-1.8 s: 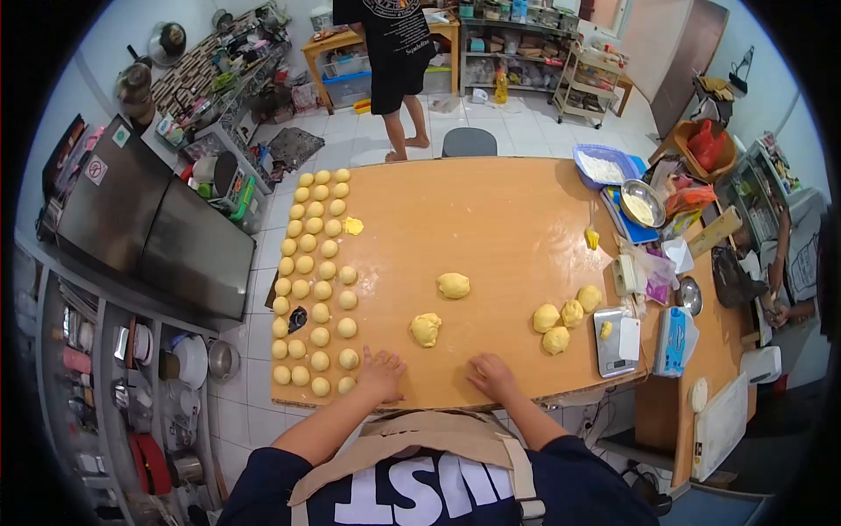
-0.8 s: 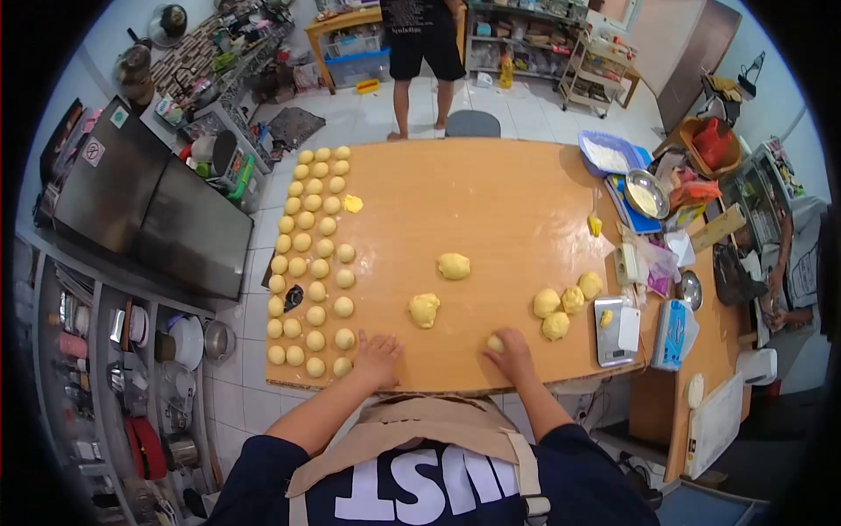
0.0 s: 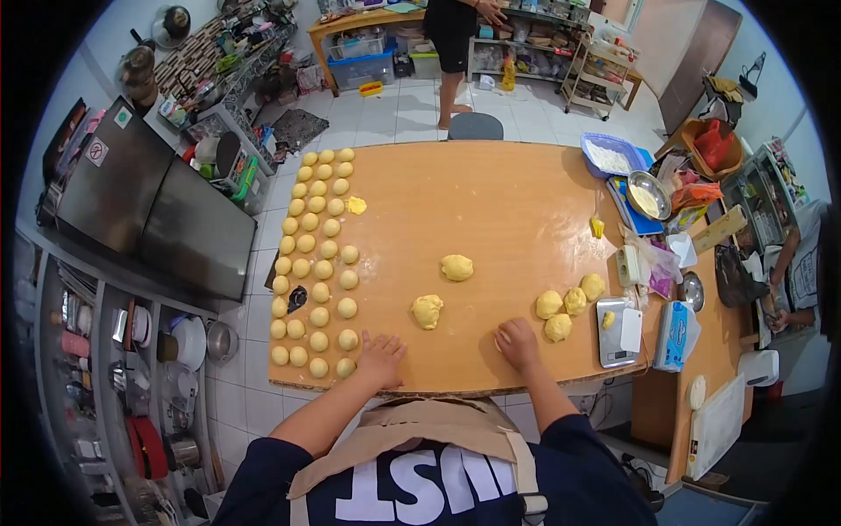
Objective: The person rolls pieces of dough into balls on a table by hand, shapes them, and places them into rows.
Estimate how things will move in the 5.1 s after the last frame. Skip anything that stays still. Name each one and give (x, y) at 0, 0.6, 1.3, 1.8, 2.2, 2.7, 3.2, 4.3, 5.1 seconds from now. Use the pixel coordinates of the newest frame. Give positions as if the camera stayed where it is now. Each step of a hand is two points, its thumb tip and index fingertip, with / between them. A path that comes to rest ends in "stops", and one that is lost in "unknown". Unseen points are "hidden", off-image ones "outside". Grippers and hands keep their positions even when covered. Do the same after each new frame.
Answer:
yellow dough ball: (507, 341) (481, 334) (503, 351) (502, 342) (504, 349) (503, 341) (497, 361) (461, 353) (464, 358)
right hand: (499, 332)/(502, 329) (473, 333)/(481, 331) (493, 358)/(502, 343) (490, 346)/(501, 332) (492, 359)/(505, 340) (489, 353)/(504, 330) (490, 371)/(500, 348) (480, 363)/(468, 359) (489, 368)/(473, 356)

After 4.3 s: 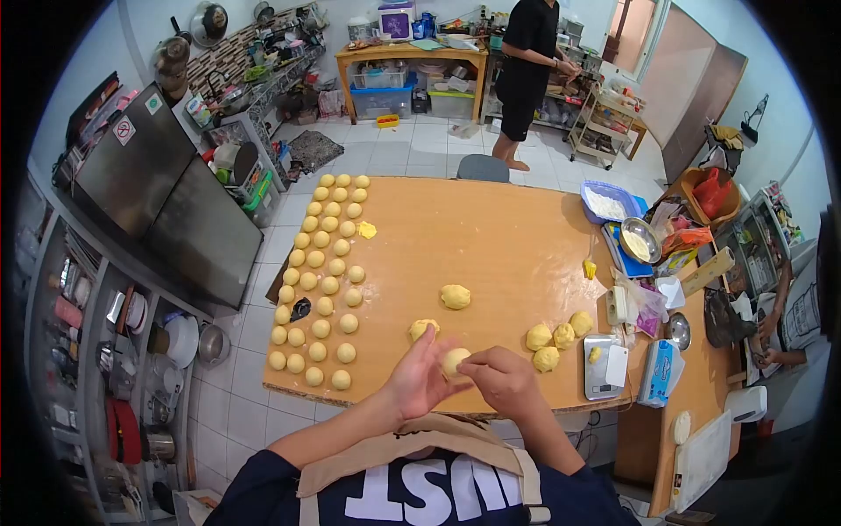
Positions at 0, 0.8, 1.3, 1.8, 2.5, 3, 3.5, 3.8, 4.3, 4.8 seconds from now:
yellow dough ball: (456, 363) (459, 364) (464, 360) (458, 351) (457, 344) (456, 346) (446, 339) (438, 333) (436, 330) (436, 341)
left hand: (425, 325)/(469, 342) (444, 333)/(486, 343) (453, 355)/(475, 325) (452, 351)/(463, 332) (459, 367)/(460, 323) (439, 334)/(464, 325) (434, 336)/(451, 321) (426, 335)/(442, 312) (427, 339)/(441, 313) (426, 334)/(438, 326)
right hand: (473, 371)/(463, 366) (481, 375)/(468, 361) (479, 366)/(478, 356) (481, 364)/(471, 350) (477, 356)/(470, 345) (477, 355)/(463, 341) (464, 347)/(461, 331) (457, 344)/(456, 332) (450, 343)/(449, 332) (454, 338)/(464, 326)

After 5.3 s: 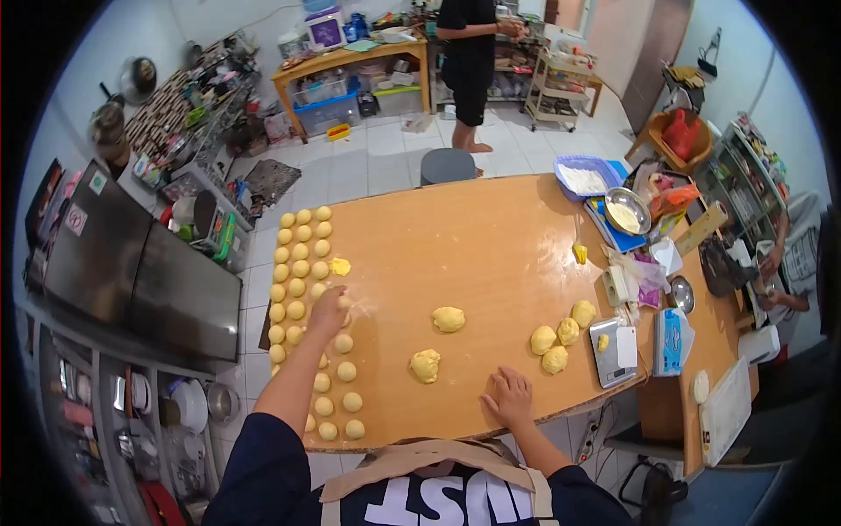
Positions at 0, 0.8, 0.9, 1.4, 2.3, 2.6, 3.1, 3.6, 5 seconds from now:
yellow dough ball: (448, 320) (448, 320) (448, 320) (443, 319) (495, 384) hidden hidden hidden (487, 380)
left hand: (345, 308)/(343, 289) (351, 302)/(337, 279) (371, 316)/(355, 294) (406, 438)/(394, 412) (416, 440)/(399, 422) (416, 444)/(396, 422) (415, 445)/(394, 415) (416, 442)/(395, 415) (363, 285)/(336, 267)
right hand: (484, 397)/(496, 376) (485, 394)/(496, 375) (485, 393)/(496, 374) (439, 329)/(439, 304) (486, 396)/(488, 368) (459, 399)/(457, 370) (459, 385)/(458, 363) (463, 399)/(460, 385) (480, 377)/(492, 350)

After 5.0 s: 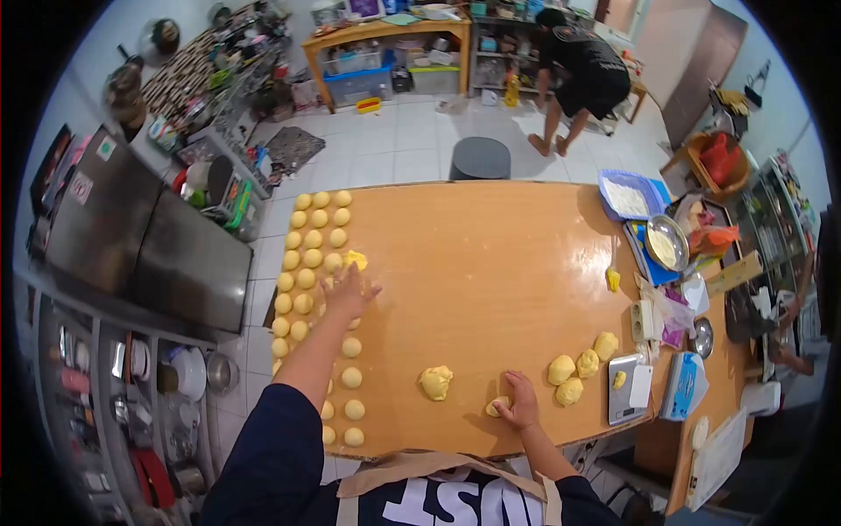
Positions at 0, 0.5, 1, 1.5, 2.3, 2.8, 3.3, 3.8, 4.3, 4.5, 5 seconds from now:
yellow dough ball: (498, 406) (497, 408) (504, 419) (513, 412) (497, 423) (506, 420) (513, 413) (515, 403) (503, 420) stops
left hand: (379, 289)/(351, 264) (480, 358)/(469, 317) (488, 455)/(497, 409) (404, 452)/(399, 422) (406, 456)/(400, 423) (410, 455)/(399, 423) stops
right hand: (491, 403)/(508, 376) (495, 397)/(511, 370) (525, 349)/(520, 324) (502, 415)/(494, 395) (478, 440)/(478, 428) (496, 428)/(497, 418) (505, 416)/(511, 400) (503, 393)/(507, 387) (485, 395)/(490, 384) (481, 438)/(481, 428) (489, 430)/(492, 420)

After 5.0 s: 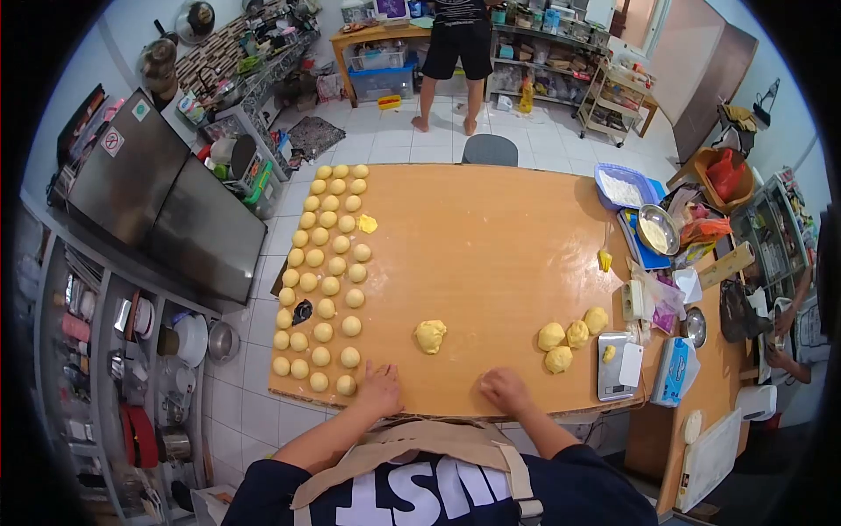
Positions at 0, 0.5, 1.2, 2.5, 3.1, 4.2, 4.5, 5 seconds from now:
right hand: (478, 390)/(482, 379) (485, 377)/(492, 368) (470, 379)/(468, 375) (465, 364)/(474, 356) (486, 371)/(498, 362) (483, 372)/(500, 358) (486, 372)/(490, 366) (469, 380)/(475, 372)

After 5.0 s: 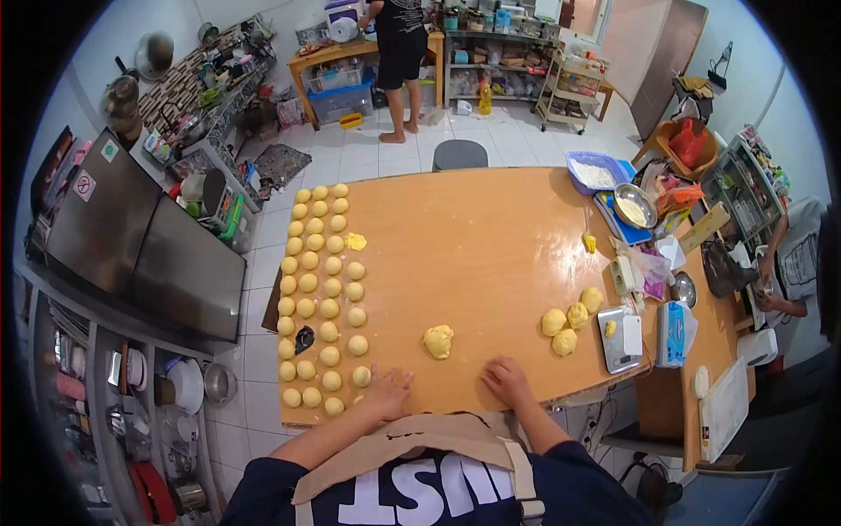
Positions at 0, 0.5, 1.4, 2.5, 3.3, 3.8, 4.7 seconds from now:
yellow dough ball: (509, 369) (512, 371) (505, 381) (416, 373) (422, 376) (425, 370) (404, 349)
right hand: (484, 377)/(489, 369) (500, 378)/(509, 364) (496, 392)/(511, 368) (437, 374)/(433, 368) (446, 379)/(441, 369) (450, 376)/(439, 368) (465, 337)/(468, 317)

